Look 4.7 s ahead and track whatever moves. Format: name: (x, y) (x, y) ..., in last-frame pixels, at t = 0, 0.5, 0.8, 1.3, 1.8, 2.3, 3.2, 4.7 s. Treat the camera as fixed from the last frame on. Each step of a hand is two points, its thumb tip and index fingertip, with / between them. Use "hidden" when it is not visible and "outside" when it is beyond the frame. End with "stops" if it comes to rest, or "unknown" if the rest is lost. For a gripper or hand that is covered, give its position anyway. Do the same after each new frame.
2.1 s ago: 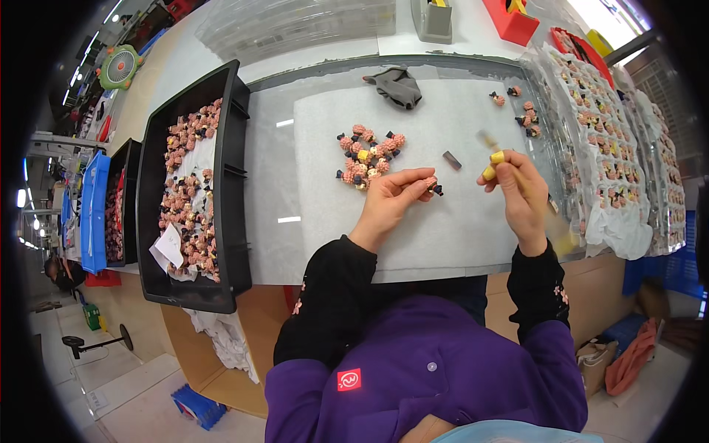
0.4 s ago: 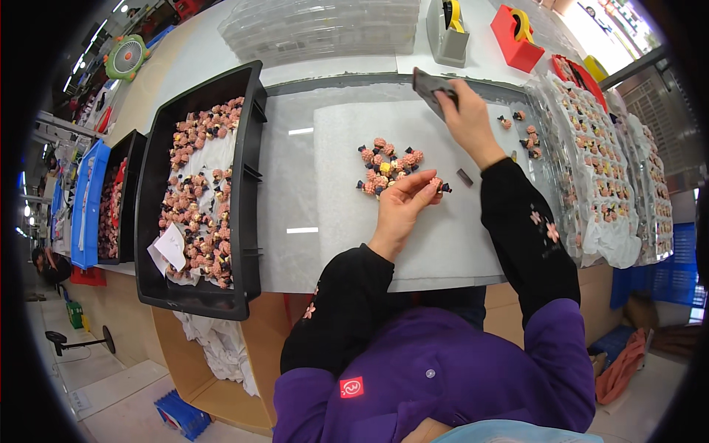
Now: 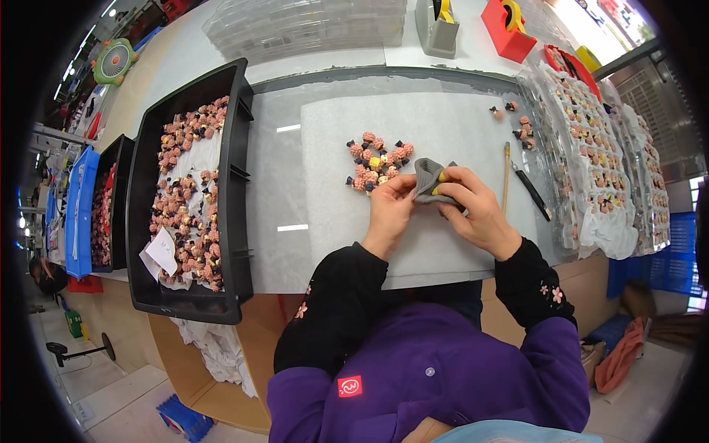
gray cloth: (430, 183) (434, 174) (475, 161) (434, 193) (462, 189) (452, 213) (461, 121) (433, 125)
right hand: (445, 203)/(442, 189) (445, 202)/(441, 190) (484, 157)/(486, 150) (450, 201)/(439, 186) (469, 172)/(465, 166) (459, 200)/(447, 198) (476, 117)/(468, 102) (446, 194)/(449, 176)

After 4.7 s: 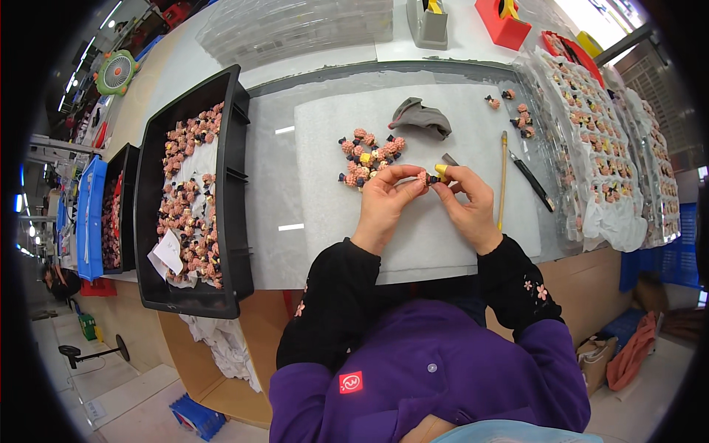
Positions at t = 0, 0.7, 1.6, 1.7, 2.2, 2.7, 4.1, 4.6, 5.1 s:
small pink and black figurine: (428, 179) (419, 173) (412, 171) (413, 172) (415, 173) (411, 171) (426, 196) (429, 209) (430, 218)
small red and gray sanding block: (450, 161) (450, 161) (429, 157) (425, 160) (424, 161) (418, 172) (439, 200) (435, 201) (433, 210)
left hand: (419, 182)/(419, 170) (416, 183)/(416, 166) (412, 180)/(411, 160) (408, 179)/(408, 159) (409, 178)/(407, 159) (411, 184)/(401, 155) (417, 203)/(421, 184) (423, 211)/(428, 194) (429, 224)/(415, 184)
right hand: (438, 187)/(440, 168) (468, 164)/(470, 149) (439, 158)/(431, 143) (436, 163)/(426, 150) (434, 167)/(429, 156) (427, 176)/(422, 169) (448, 210)/(452, 196) (444, 212)/(444, 203) (444, 219)/(444, 213)

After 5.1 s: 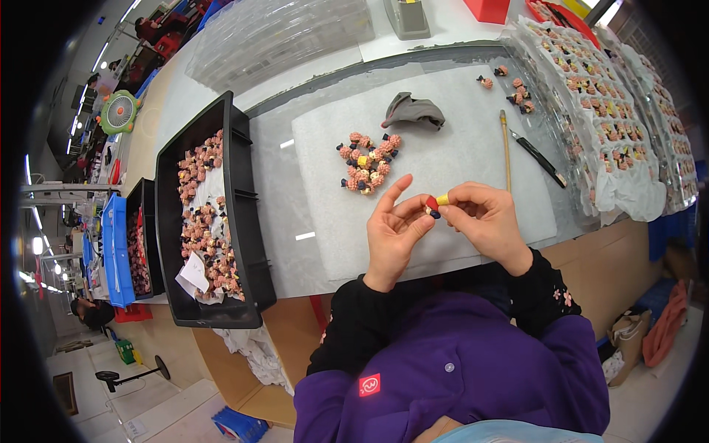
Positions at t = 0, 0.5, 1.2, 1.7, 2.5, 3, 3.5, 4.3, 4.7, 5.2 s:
small pink and black figurine: (432, 212) (434, 214) (421, 194) (433, 204) (433, 211) (434, 213) (418, 192) (424, 197) (419, 200) (419, 199)
small red and gray sanding block: (432, 203) (432, 206) (443, 188) (429, 194) (428, 201) (428, 205) (448, 171) stops
black craft knife: (538, 157) (538, 157) (538, 157) (538, 157) (538, 157) (538, 157) (538, 157) (538, 157) (531, 150) (478, 178)
left hand: (431, 218)/(413, 179) (439, 223)/(393, 168) (411, 201)/(408, 177) (426, 208)/(416, 182) (432, 218)/(408, 179) (429, 217)/(400, 176) (411, 202)/(401, 178) (419, 205)/(411, 184) (415, 210)/(412, 189) (416, 212)/(414, 189)
right hand: (446, 210)/(444, 205) (448, 210)/(445, 208) (456, 194)/(454, 186) (443, 203)/(441, 195) (445, 206)/(444, 203) (447, 209)/(445, 205) (457, 176)/(459, 167) (451, 177)/(453, 169) (537, 146)/(540, 133) (485, 185)/(480, 160)

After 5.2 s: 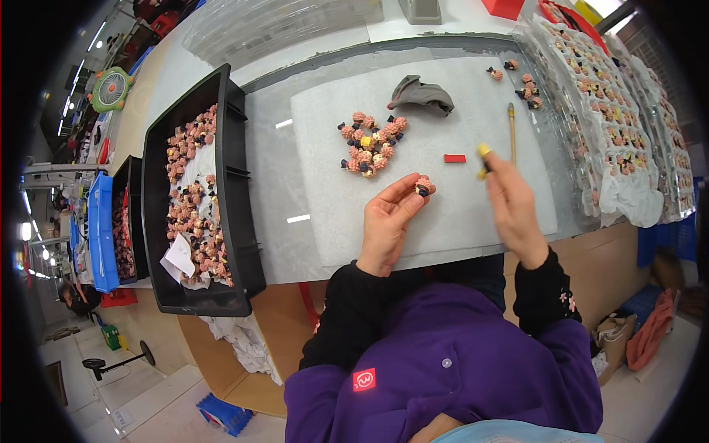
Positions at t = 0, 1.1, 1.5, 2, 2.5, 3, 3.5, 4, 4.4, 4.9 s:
small pink and black figurine: (423, 186) (424, 188) (423, 189) (425, 189) (423, 190) (423, 189) (422, 189) (440, 145) (451, 136) (443, 135)
black craft knife: (489, 168) (436, 199) (435, 200) (439, 199) (434, 201) (433, 201) (467, 191) (458, 99) (460, 106) (462, 115)
left hand: (421, 199)/(419, 175) (419, 199)/(418, 176) (421, 202)/(418, 177) (422, 202)/(418, 178) (421, 202)/(418, 177) (421, 201)/(418, 177) (412, 193)/(418, 175) (432, 147)/(422, 119) (447, 133)/(440, 112) (435, 127)/(429, 115)
right hand: (494, 176)/(490, 151) (448, 208)/(437, 183) (447, 209)/(437, 184) (446, 207)/(437, 186) (446, 210)/(436, 185) (447, 208)/(436, 186) (463, 189)/(465, 165) (454, 88)/(454, 82) (447, 107)/(449, 106) (457, 104)/(461, 103)

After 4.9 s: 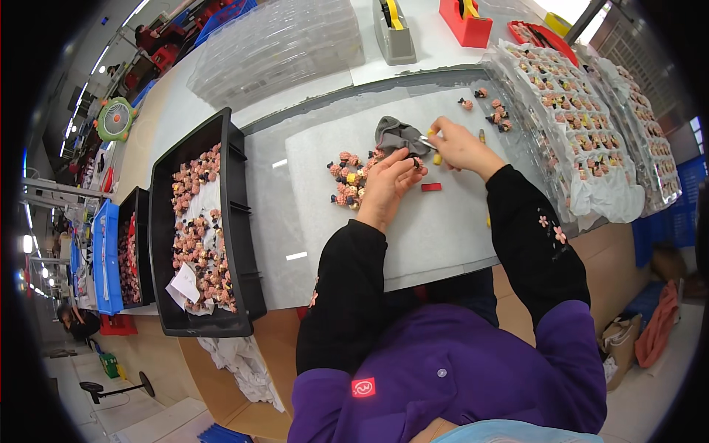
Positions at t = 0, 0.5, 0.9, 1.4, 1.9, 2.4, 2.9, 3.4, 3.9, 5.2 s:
small pink and black figurine: (420, 166) (415, 174) (407, 204) (413, 207) (425, 212) (414, 204) (420, 210) (423, 211) (421, 209) (415, 212)
black craft knife: (432, 146) (457, 158) (447, 212) (441, 219) (442, 207) (461, 201) (454, 208) (454, 205) (451, 205) (442, 227)
left hand: (411, 160)/(407, 150) (409, 176)/(402, 157) (403, 214)/(404, 191) (409, 217)/(410, 195) (421, 224)/(421, 200) (404, 211)/(409, 193) (414, 217)/(419, 199) (419, 219)/(420, 197) (418, 218)/(419, 197) (413, 225)/(411, 200)
right hand: (431, 137)/(436, 136) (457, 148)/(458, 146) (438, 214)/(430, 199) (431, 220)/(425, 199) (421, 205)/(422, 198) (440, 203)/(438, 190) (431, 206)/(429, 190) (433, 199)/(430, 191) (432, 201)/(432, 180) (438, 228)/(431, 205)

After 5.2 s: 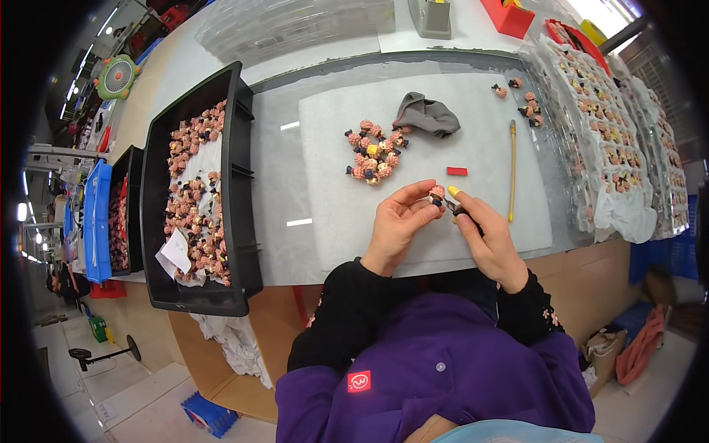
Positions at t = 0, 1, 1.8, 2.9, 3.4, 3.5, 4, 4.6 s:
small pink and black figurine: (438, 196) (438, 199) (436, 198) (437, 197) (432, 193) (434, 191) (494, 139) hidden
black craft knife: (466, 217) (455, 213) (457, 211) (461, 207) (475, 179) (475, 175) (477, 186) (477, 186)
left hand: (435, 210)/(434, 182) (436, 211)/(435, 183) (433, 209)/(434, 183) (431, 207)/(436, 183) (422, 197)/(430, 180) (425, 200)/(430, 180) (441, 219)/(436, 187) (438, 209)/(439, 192)
right hand: (462, 217)/(457, 192) (459, 220)/(452, 194) (461, 216)/(451, 194) (462, 212)/(455, 190) (475, 185)/(474, 164) (478, 177)/(479, 156) (480, 137)/(482, 125) (480, 154)/(484, 136)

